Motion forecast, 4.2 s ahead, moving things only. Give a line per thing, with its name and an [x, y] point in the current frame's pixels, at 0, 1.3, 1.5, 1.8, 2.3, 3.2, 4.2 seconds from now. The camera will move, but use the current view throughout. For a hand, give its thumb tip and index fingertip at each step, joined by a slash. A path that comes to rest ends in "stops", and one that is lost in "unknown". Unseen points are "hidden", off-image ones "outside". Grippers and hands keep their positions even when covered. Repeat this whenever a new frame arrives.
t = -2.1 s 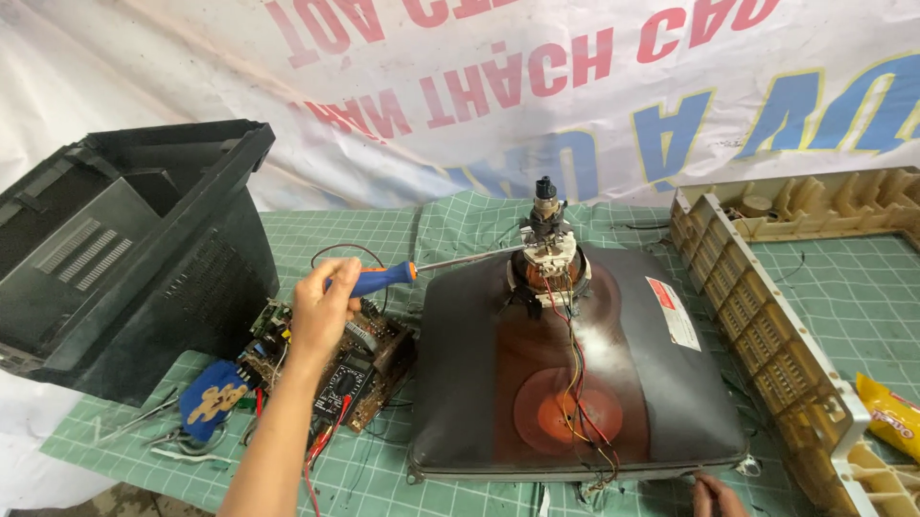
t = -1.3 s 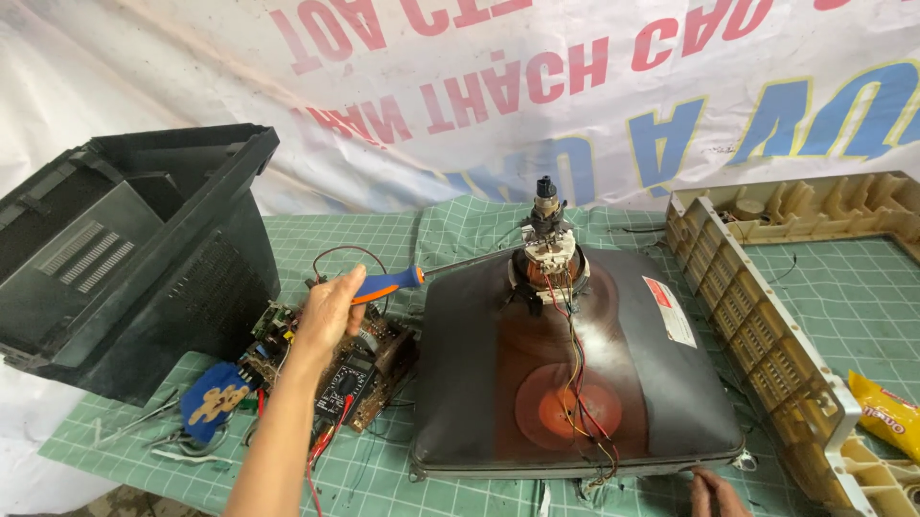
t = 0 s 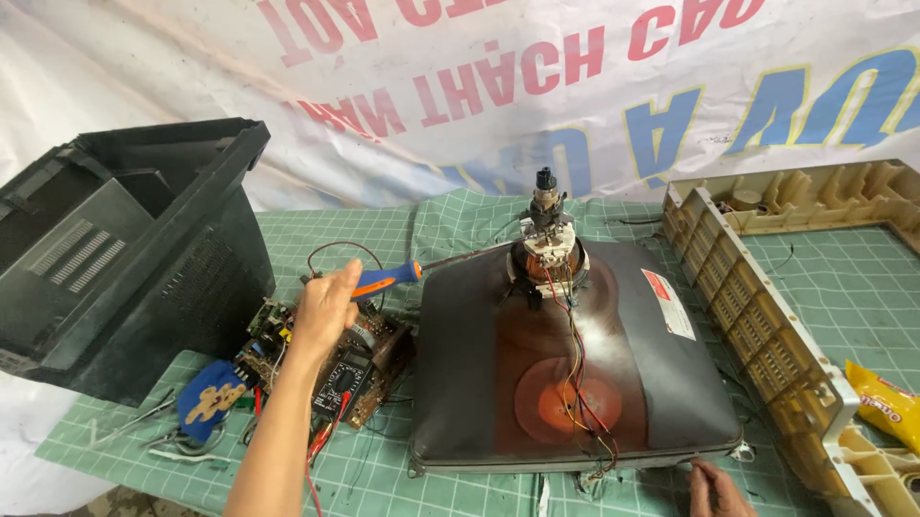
left hand: [353, 264]/[371, 284] [357, 288]/[360, 275] [350, 282]/[359, 279] [342, 271]/[357, 277] [339, 262]/[362, 283] [345, 269]/[359, 269] [350, 279]/[355, 265]
right hand: [699, 473]/[697, 466] [699, 473]/[697, 466] [701, 472]/[702, 467] [505, 389]/[499, 367] [415, 263]/[408, 253] [432, 309]/[426, 295] outside/[696, 514]

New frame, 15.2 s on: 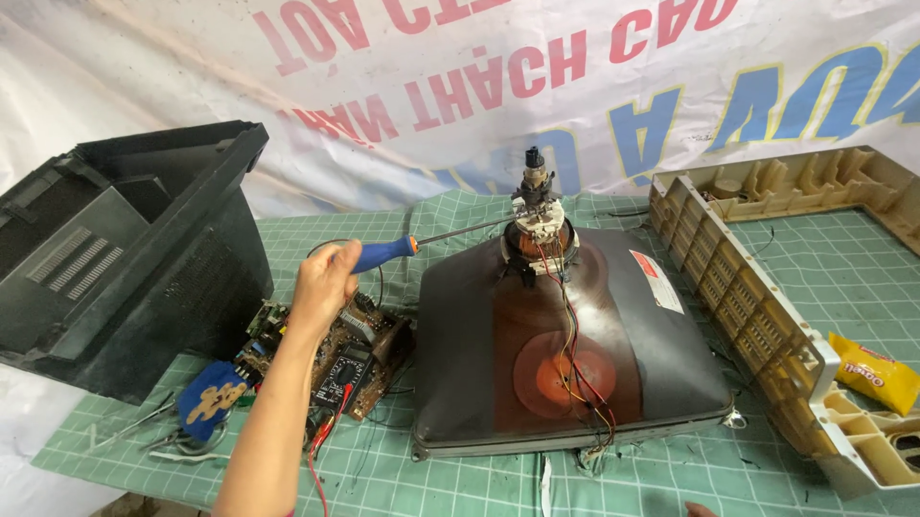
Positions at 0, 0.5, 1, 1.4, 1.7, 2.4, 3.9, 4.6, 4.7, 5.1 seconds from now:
left hand: [355, 240]/[364, 261] [360, 264]/[357, 259] [347, 243]/[373, 267] [342, 233]/[367, 280] [343, 239]/[363, 270] [338, 268]/[321, 236] [332, 268]/[336, 258] [338, 263]/[354, 258] [341, 261]/[358, 263] [352, 267]/[348, 248]

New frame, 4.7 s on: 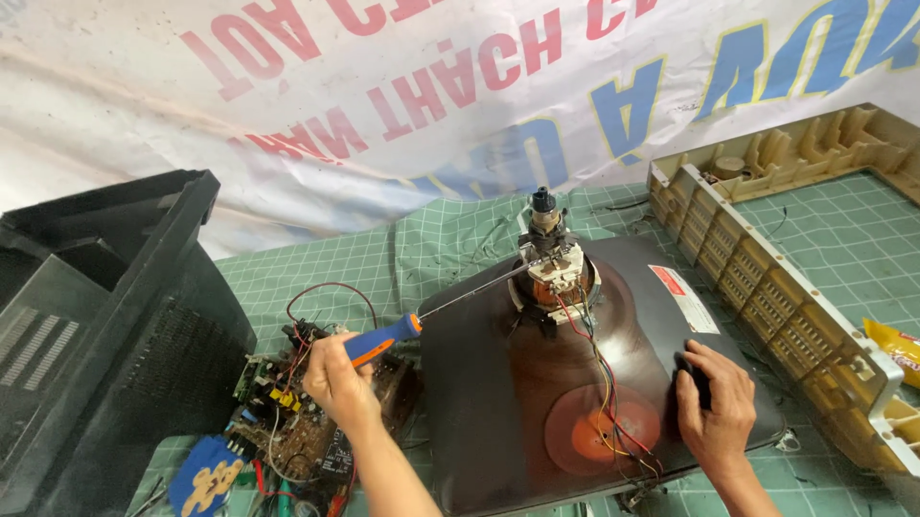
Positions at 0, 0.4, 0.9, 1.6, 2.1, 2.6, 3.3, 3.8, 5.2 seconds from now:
long screwdriver with blue and orange handle: [410, 326] [402, 316] [403, 315] [403, 307] [403, 309] [401, 308] [402, 306] [402, 311] [404, 315]
left hand: [332, 344]/[352, 340] [347, 350]/[338, 324] [337, 326]/[353, 331] [342, 327]/[349, 322] [342, 324]/[352, 323] [365, 344]/[347, 318] [343, 305]/[351, 327] [352, 342]/[350, 320] [337, 334]/[355, 322]

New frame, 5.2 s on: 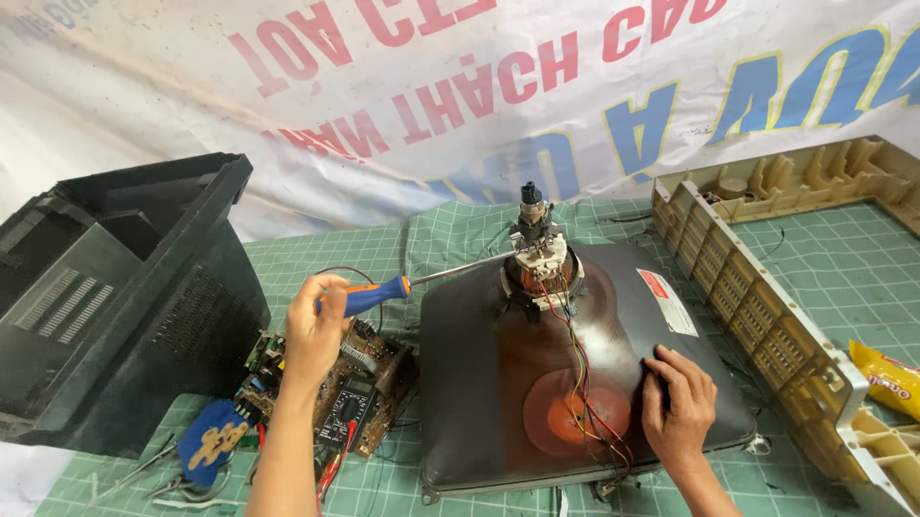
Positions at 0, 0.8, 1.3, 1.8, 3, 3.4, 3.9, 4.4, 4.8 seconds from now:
left hand: [337, 295]/[355, 291] [342, 281]/[359, 299] [352, 296]/[357, 290] [354, 275]/[366, 297] [367, 285]/[375, 298] [376, 292]/[381, 316] [374, 326]/[368, 310] [373, 306]/[369, 317] [372, 302]/[375, 291]

